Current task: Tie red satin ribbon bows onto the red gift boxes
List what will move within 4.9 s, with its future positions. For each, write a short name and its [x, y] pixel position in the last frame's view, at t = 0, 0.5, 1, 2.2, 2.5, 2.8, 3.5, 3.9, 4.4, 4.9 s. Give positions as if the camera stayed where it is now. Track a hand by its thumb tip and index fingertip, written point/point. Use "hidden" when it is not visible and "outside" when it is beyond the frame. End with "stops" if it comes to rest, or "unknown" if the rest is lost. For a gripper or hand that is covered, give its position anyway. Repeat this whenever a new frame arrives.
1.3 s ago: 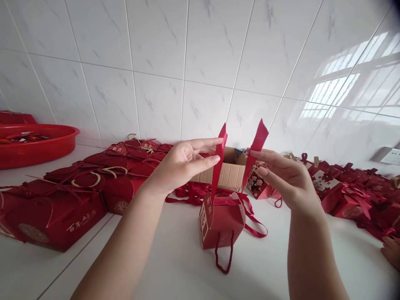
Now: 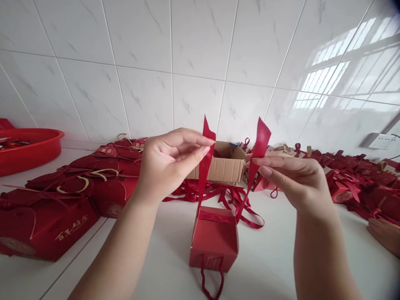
red satin ribbon: [216, 214] [222, 171] [223, 176] [218, 187] [218, 203] [219, 220] [216, 227] [221, 229] stops
left hand: [212, 148]/[215, 147] [225, 160]/[202, 144] [231, 168]/[215, 139] [220, 164]/[229, 156] [188, 181]/[194, 174] [156, 218]/[169, 216] [148, 229]/[159, 228] [189, 217]/[192, 212] [214, 231]/[213, 216] [219, 229]/[211, 225]
right hand: [260, 171]/[258, 162] [243, 174]/[243, 164] [235, 182]/[234, 164] [236, 174]/[228, 171] [266, 186]/[259, 192] [268, 221]/[269, 235] [326, 204]/[319, 212] [253, 206]/[257, 194] [225, 237]/[222, 202] [234, 218]/[237, 227]

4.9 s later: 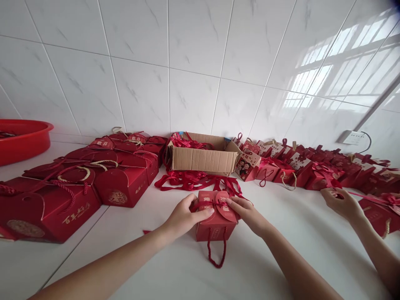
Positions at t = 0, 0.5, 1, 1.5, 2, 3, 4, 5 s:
small red gift box with red cord handle: [216, 217] [214, 217] [214, 218] [215, 220] [215, 220] [221, 231] [225, 231] [224, 232]
red satin ribbon: [217, 204] [214, 204] [216, 207] [216, 209] [217, 209] [222, 213] [231, 203] [232, 205]
left hand: [214, 207]/[207, 206] [213, 206]/[207, 209] [215, 209]/[212, 205] [216, 210]/[215, 205] [215, 210]/[214, 203] [222, 219]/[219, 211] [230, 197]/[239, 210] [225, 206]/[219, 208]
right hand: [226, 199]/[229, 208] [231, 204]/[248, 208] [237, 193]/[237, 220] [239, 211]/[239, 223] [240, 213]/[240, 221] [228, 204]/[226, 202] [226, 213]/[228, 222] [227, 203]/[229, 210]

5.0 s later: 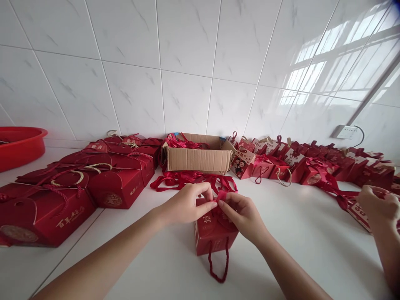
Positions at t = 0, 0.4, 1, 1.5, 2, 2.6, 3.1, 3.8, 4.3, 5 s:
small red gift box with red cord handle: [216, 229] [215, 230] [214, 230] [211, 227] [205, 236] [206, 237] [208, 233] stops
red satin ribbon: [220, 202] [218, 203] [217, 203] [214, 199] [215, 208] [213, 216] [212, 218] [212, 217] [214, 217] [209, 216]
left hand: [217, 204]/[211, 206] [213, 207]/[212, 206] [208, 199]/[214, 204] [208, 203]/[207, 200] [207, 208]/[211, 210] [203, 211]/[209, 214] [195, 210]/[200, 213] [210, 210]/[198, 214] [207, 203]/[196, 207] [192, 211]/[198, 220]
right hand: [218, 201]/[222, 208] [218, 208]/[215, 201] [219, 201]/[215, 211] [215, 203]/[211, 213] [221, 203]/[221, 207] [214, 204]/[212, 202] [227, 209]/[208, 223] [228, 211]/[207, 225] [226, 220]/[207, 230] [228, 208]/[214, 220]

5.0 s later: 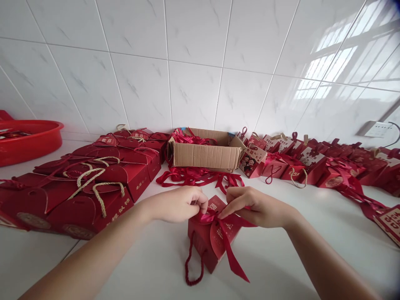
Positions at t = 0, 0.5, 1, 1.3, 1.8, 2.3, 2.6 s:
small red gift box with red cord handle: [213, 236] [215, 236] [220, 234] [220, 234] [222, 233] stops
red satin ribbon: [215, 217] [220, 211] [223, 210] [225, 209] stops
left hand: [197, 211]/[202, 221] [226, 209]/[214, 212] [228, 209]/[219, 213] [228, 213]/[221, 213] [230, 208]/[223, 213] [230, 215]/[211, 215] [232, 216]/[217, 215]
right hand: [236, 210]/[220, 222] [232, 204]/[233, 203] [234, 197]/[239, 197] [236, 193]/[243, 193] [234, 192]/[241, 188] [229, 188]/[239, 185] [233, 187]/[235, 181]

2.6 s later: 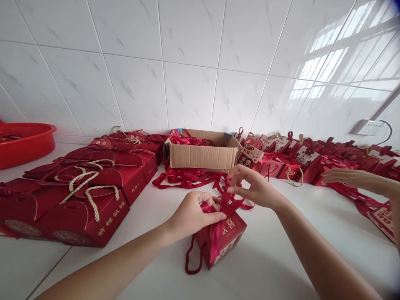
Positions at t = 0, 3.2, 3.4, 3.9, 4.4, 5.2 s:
small red gift box with red cord handle: [220, 235] [286, 149] stops
red satin ribbon: [223, 210] [290, 136] stops
red satin ribbon: hidden [238, 194] [236, 197] [243, 196] [245, 207] [248, 228]
left hand: [228, 217]/[213, 217] [195, 206]/[197, 195] [194, 214]/[199, 207] [191, 229]/[205, 212] [187, 231]/[201, 223] [199, 236]/[203, 205]
right hand: [229, 188]/[231, 181] [244, 196]/[231, 189] [230, 201]/[228, 196] [268, 142]/[263, 139] unknown

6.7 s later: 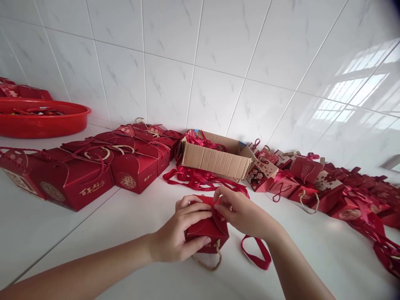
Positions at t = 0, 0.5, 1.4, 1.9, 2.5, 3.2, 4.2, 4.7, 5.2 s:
small red gift box with gold rope handle: [208, 226] [206, 225] [205, 227] [205, 221] [201, 221] [200, 223] stops
red satin ribbon: [256, 251] [255, 247] [246, 256] [246, 258] [253, 246] [248, 241] [246, 240] [246, 238] [244, 241]
left hand: [206, 239]/[216, 216] [203, 238]/[215, 208] [206, 224]/[214, 219] [203, 218]/[210, 219] [197, 216]/[207, 214] [199, 218]/[210, 210] [199, 222]/[210, 213] [199, 222]/[211, 212] [198, 234]/[210, 203]
right hand: [217, 205]/[218, 206] [220, 200]/[210, 193] [219, 196]/[217, 198] [227, 232]/[238, 235] [231, 191]/[233, 190] [220, 199]/[230, 196] [211, 201]/[221, 197] [209, 202]/[217, 199] [213, 194]/[209, 194]

